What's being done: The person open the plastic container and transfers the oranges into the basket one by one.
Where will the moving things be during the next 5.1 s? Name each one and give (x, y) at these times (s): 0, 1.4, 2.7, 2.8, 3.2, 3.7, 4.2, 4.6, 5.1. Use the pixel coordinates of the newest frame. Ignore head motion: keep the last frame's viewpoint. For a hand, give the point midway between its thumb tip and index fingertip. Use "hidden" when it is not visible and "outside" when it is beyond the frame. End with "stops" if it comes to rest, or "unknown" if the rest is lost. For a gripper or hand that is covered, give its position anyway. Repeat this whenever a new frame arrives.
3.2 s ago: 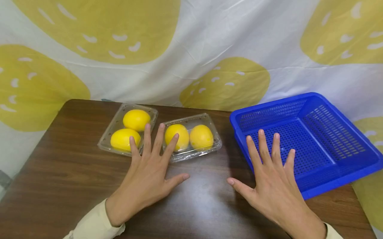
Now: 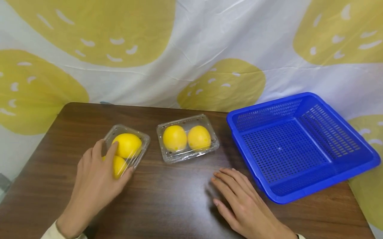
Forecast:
clear plastic clamshell container: (121, 155) (139, 180) (173, 193) (175, 192) (183, 191) (190, 189) (195, 186) stops
clear plastic clamshell container: (187, 138) (187, 138) (194, 135) (194, 135) (196, 133) stops
yellow-orange citrus fruit: (113, 167) (125, 192) (156, 201) (158, 200) (166, 197) (174, 194) (180, 190) (181, 187) (179, 186)
left hand: (131, 154) (146, 182) (178, 198) (180, 197) (187, 195) (194, 194) (200, 189) (202, 187) (209, 187)
right hand: (214, 186) (212, 188) (209, 193) (209, 193) (210, 192) (215, 189) (220, 188) stops

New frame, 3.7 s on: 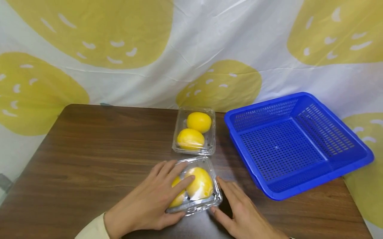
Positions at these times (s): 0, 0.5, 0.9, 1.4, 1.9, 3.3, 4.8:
clear plastic clamshell container: (189, 187) (194, 184) stops
yellow-orange citrus fruit: (174, 192) (179, 188) (180, 185) (179, 184) stops
left hand: (192, 192) (198, 187) (201, 185) (208, 185) (214, 183) (223, 180) (223, 180)
right hand: (214, 187) (219, 187) (220, 186) (221, 186) (222, 185) (225, 189) (227, 192)

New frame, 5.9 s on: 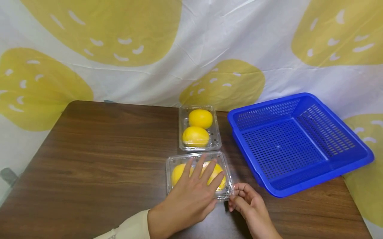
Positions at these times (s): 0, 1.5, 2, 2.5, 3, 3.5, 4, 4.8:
left hand: (220, 182) (199, 187) (193, 187) (188, 187) stops

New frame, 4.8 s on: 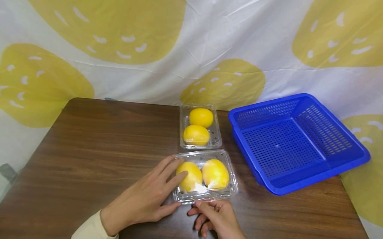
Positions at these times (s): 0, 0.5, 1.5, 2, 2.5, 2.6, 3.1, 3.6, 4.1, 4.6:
yellow-orange citrus fruit: (189, 177) (190, 177) (190, 178) (191, 178) (191, 178) (191, 179) (191, 180) (189, 184) (187, 185) (186, 186)
left hand: (187, 185) (188, 185) (187, 184) (189, 184) (192, 183) (191, 183) (188, 177) (183, 164) (174, 152) (173, 144)
right hand: (195, 200) (191, 201) (192, 202) (192, 201) (194, 202) (193, 202) (192, 205) (192, 208) (190, 209) (188, 210)

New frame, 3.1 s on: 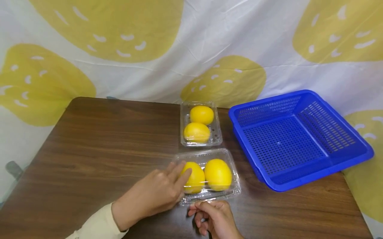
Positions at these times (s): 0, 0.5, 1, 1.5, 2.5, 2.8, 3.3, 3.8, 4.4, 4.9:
clear plastic clamshell container: (207, 177) (205, 179) (203, 175) (201, 173) stops
yellow-orange citrus fruit: (192, 177) (190, 181) (188, 182) stops
left hand: (189, 174) (183, 161) (175, 149) (174, 142) (171, 144) (171, 155) (173, 165) (175, 172) (176, 181) (177, 183)
right hand: (193, 201) (192, 205) (190, 206) (189, 207) (187, 205) (187, 206) (188, 211) (192, 208) (192, 208) (192, 213)

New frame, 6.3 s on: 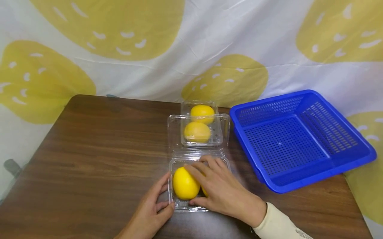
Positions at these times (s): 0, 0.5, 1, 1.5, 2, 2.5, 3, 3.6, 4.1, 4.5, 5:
yellow-orange citrus fruit: (186, 183) (187, 182) (186, 179) (199, 172) (210, 164) (221, 159) (236, 151) (246, 143) (254, 138) (257, 134) hidden
right hand: (189, 180) (188, 180) (189, 178) (202, 170) (212, 164) (222, 157) (235, 149) (246, 141) (253, 138) (255, 133) unknown

